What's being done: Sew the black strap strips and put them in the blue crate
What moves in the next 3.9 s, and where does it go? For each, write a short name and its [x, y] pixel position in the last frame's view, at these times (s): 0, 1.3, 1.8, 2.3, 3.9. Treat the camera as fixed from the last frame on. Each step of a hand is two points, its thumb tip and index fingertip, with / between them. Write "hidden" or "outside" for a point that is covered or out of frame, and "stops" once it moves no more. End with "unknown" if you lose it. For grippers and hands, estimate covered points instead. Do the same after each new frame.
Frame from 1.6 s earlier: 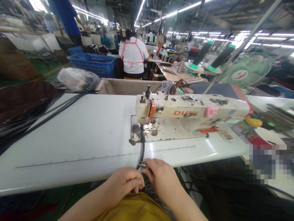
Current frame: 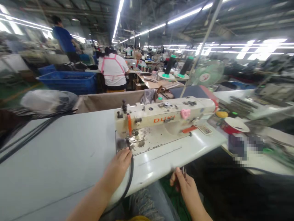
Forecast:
small thread snips: [184, 173] [198, 188] [200, 184] [221, 180] [168, 171]
black strap strip: [131, 172] hidden hidden [134, 166] [130, 139]
black strap strip: hidden [214, 182] [214, 175] [232, 177] [158, 157]
right hand: [176, 168]/[174, 182] [199, 177]/[197, 178] [192, 172]/[193, 179] [215, 168]/[205, 170] [158, 168]/[158, 160]

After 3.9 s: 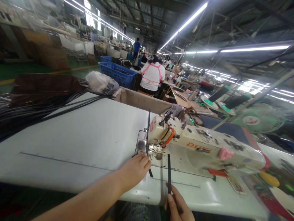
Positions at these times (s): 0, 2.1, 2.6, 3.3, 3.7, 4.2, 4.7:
small thread snips: [177, 204] [152, 190] [150, 184] [153, 180] [146, 169] [133, 156] [136, 156]
black strap strip: [147, 146] hidden hidden [147, 120] [134, 118] [120, 123] [115, 125]
black strap strip: [170, 181] [147, 170] [147, 165] [148, 163] [149, 155] [148, 152] [148, 152]
right hand: [169, 194]/[166, 184] [150, 185]/[147, 171] [149, 180]/[146, 167] [151, 176]/[150, 164] [143, 168]/[140, 167] [134, 150]/[129, 158] [130, 158]/[134, 163]

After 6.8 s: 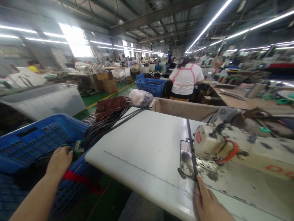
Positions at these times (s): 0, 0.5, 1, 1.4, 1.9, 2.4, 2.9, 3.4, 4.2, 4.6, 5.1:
small thread snips: hidden [197, 196] [193, 196] [194, 200] [222, 208] [224, 212] [224, 213] [224, 214] [224, 216] stops
black strap strip: [193, 157] [193, 156] [195, 166] [196, 177] [200, 184] [197, 168] [194, 124] [195, 123] [188, 130] [184, 129] [177, 128]
left hand: [74, 147]/[73, 147] [154, 158]/[153, 141] outside [190, 185]/[195, 171] [200, 193]/[198, 173] [193, 184]/[198, 176] [194, 181]/[195, 168] [191, 174]/[195, 166] [192, 155]/[196, 151] [188, 156]/[192, 156] [186, 157]/[188, 159]
right hand: [200, 192]/[197, 175] [202, 195]/[198, 178] [201, 198]/[197, 177] [201, 201]/[197, 180] [210, 195]/[204, 191] [211, 197]/[206, 198] [210, 198]/[205, 200] [211, 199]/[205, 199] [213, 202]/[206, 201] stops

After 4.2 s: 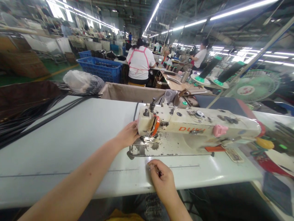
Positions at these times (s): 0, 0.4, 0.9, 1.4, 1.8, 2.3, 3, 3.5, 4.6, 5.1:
small thread snips: [158, 171] [158, 171] [157, 172] [157, 171] [157, 173] [184, 190] [218, 211] [234, 220] outside outside
black strap strip: [136, 112] [132, 112] [125, 112] [117, 127] [125, 133] [143, 168] [138, 174] [136, 174] [141, 175] [141, 175]
left hand: [141, 133]/[145, 129] [138, 135]/[141, 135] [136, 137]/[138, 138] [138, 148]/[140, 144] [140, 153]/[142, 145] [141, 167]/[144, 157] [138, 167]/[141, 162] [139, 163]/[140, 158] [139, 168]/[143, 162] [140, 168]/[144, 162]
right hand: [152, 165]/[148, 167] [152, 166]/[147, 167] [152, 167]/[148, 168] [152, 167]/[147, 168] [152, 169]/[147, 169] [179, 180]/[170, 182] unknown

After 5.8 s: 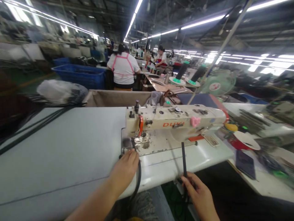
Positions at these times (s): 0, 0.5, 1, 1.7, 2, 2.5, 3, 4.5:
small thread snips: [192, 184] [171, 174] [169, 167] [168, 167] [168, 168] [168, 169] [166, 170] [143, 168]
black strap strip: [139, 175] [142, 170] [141, 162] [131, 138] [129, 130] [126, 115] [127, 112] hidden
black strap strip: [185, 169] [162, 159] [160, 157] [160, 158] [159, 158] [159, 158] [158, 159] [135, 156]
left hand: [132, 161]/[139, 154] [136, 160]/[140, 153] [136, 160]/[140, 152] [137, 158]/[139, 154] [135, 159]/[138, 155] [131, 152]/[135, 150] [129, 152]/[134, 150] unknown
right hand: [181, 176]/[180, 176] [162, 170]/[160, 166] [159, 164]/[159, 162] [159, 163]/[159, 162] [158, 163]/[158, 162] [159, 163]/[158, 162] [158, 165]/[157, 163] [140, 167]/[137, 158]

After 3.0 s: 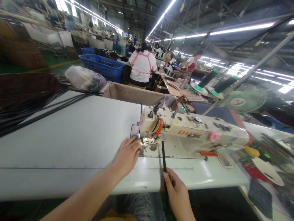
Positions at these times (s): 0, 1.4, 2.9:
small thread snips: [171, 179] [148, 170] [125, 150]
black strap strip: [142, 110] hidden [105, 119]
black strap strip: [164, 165] [142, 155] [142, 146]
right hand: [164, 172]/[162, 168] [145, 168]/[143, 158] [126, 142]/[121, 153]

